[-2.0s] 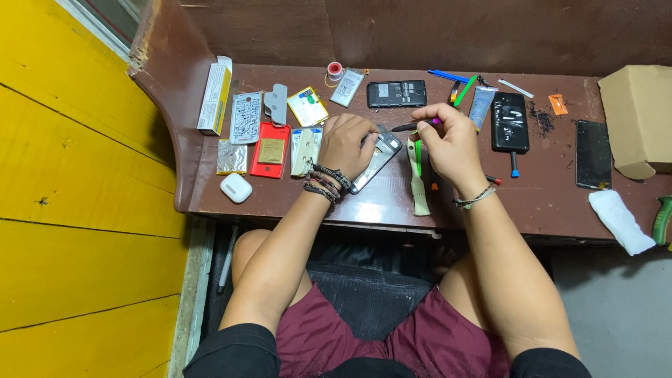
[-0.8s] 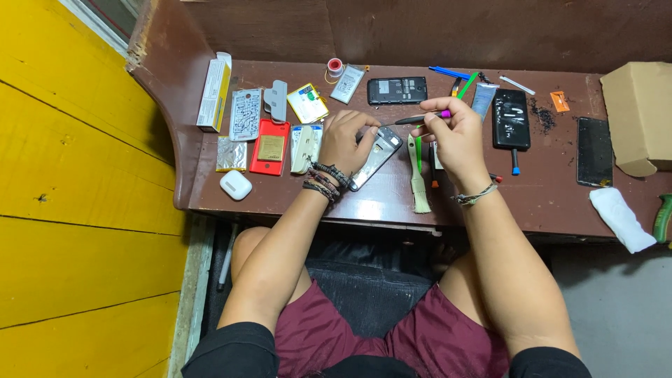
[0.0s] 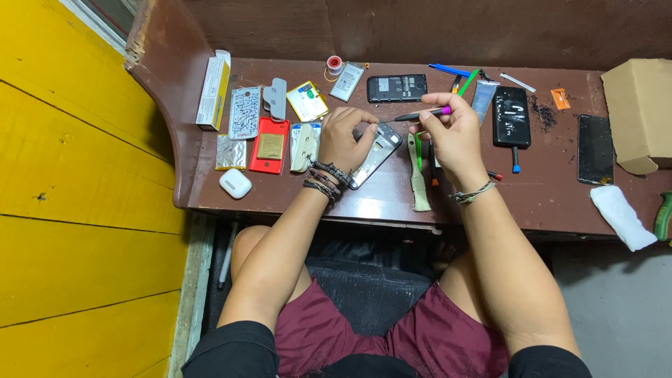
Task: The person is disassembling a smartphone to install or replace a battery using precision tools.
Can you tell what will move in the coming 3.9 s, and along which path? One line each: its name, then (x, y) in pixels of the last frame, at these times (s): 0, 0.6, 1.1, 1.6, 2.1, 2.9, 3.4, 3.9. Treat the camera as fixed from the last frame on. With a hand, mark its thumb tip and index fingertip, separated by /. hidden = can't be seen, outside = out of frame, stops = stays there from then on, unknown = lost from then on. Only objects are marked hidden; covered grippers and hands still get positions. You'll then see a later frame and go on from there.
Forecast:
precision screwdriver with purple cap: (419, 116) (419, 116) (420, 115) (418, 116) (419, 119) (409, 117) (409, 117) (408, 126)
left hand: (373, 125)/(375, 124) (375, 126)/(377, 125) (376, 125)/(379, 124) (376, 126)/(377, 125) (377, 146)/(372, 115) (384, 168)/(376, 122) (382, 168)/(375, 124) (378, 147)/(378, 127)
right hand: (424, 114)/(424, 98) (425, 115)/(424, 99) (427, 114)/(426, 99) (425, 115)/(424, 98) (429, 118)/(426, 98) (414, 119)/(409, 103) stops

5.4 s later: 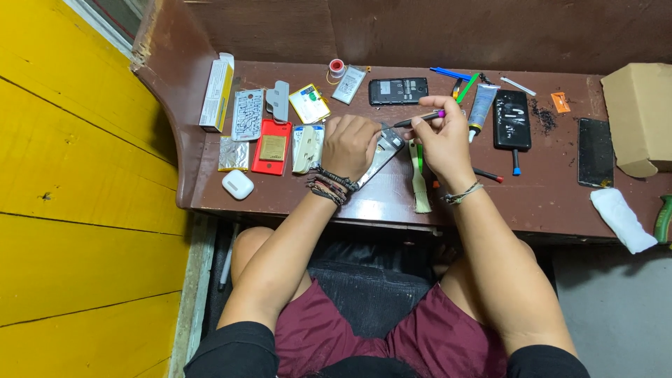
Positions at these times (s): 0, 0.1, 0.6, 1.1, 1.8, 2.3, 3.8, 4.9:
precision screwdriver with purple cap: (415, 121) (416, 120) (423, 115) (433, 112) (427, 108) (423, 110) (405, 126) (402, 125)
opened silver smartphone: (379, 155) (380, 154) (378, 150) (379, 150) (381, 136) (380, 138) (378, 149) (377, 150)
left hand: (379, 130)/(378, 130) (379, 129)/(379, 130) (387, 157)/(374, 116) (383, 168)/(369, 123) (381, 158)/(372, 106) (379, 159)/(373, 106) (376, 168)/(368, 123) (376, 169)/(368, 122)
right hand: (415, 120)/(421, 102) (416, 119)/(421, 101) (429, 114)/(436, 94) (438, 112)/(444, 89) (434, 109)/(439, 85) (429, 108)/(431, 87) (406, 128)/(415, 123) (403, 125)/(398, 120)

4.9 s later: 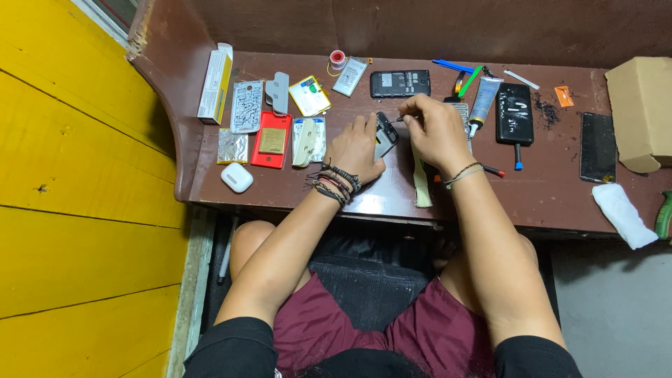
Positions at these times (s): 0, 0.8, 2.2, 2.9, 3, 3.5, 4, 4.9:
precision screwdriver with purple cap: (406, 118) (405, 116) (407, 116) (410, 111) (421, 100) (414, 92) (403, 88) (420, 120)
left hand: (379, 162)/(371, 115) (379, 161)/(371, 116) (379, 160)/(373, 116) (376, 158)/(367, 117) (377, 160)/(368, 119) (382, 161)/(368, 122) (380, 152)/(366, 118) (382, 126)/(383, 124)
right hand: (408, 118)/(402, 113) (407, 114)/(400, 101) (407, 116)/(400, 105) (410, 114)/(405, 102) (423, 105)/(420, 91) (416, 96)/(412, 88) (408, 89)/(401, 82) (423, 120)/(420, 105)

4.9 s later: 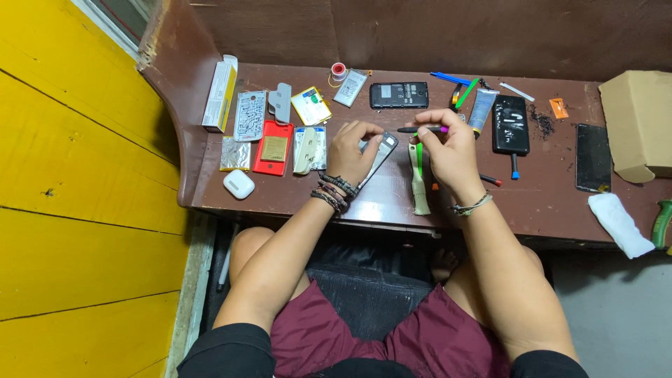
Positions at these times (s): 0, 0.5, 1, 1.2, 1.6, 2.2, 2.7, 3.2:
right hand: (420, 129)/(416, 115) (418, 129)/(415, 114) (420, 130)/(418, 118) (422, 127)/(419, 117) (425, 127)/(423, 115) (430, 127)/(434, 107) stops

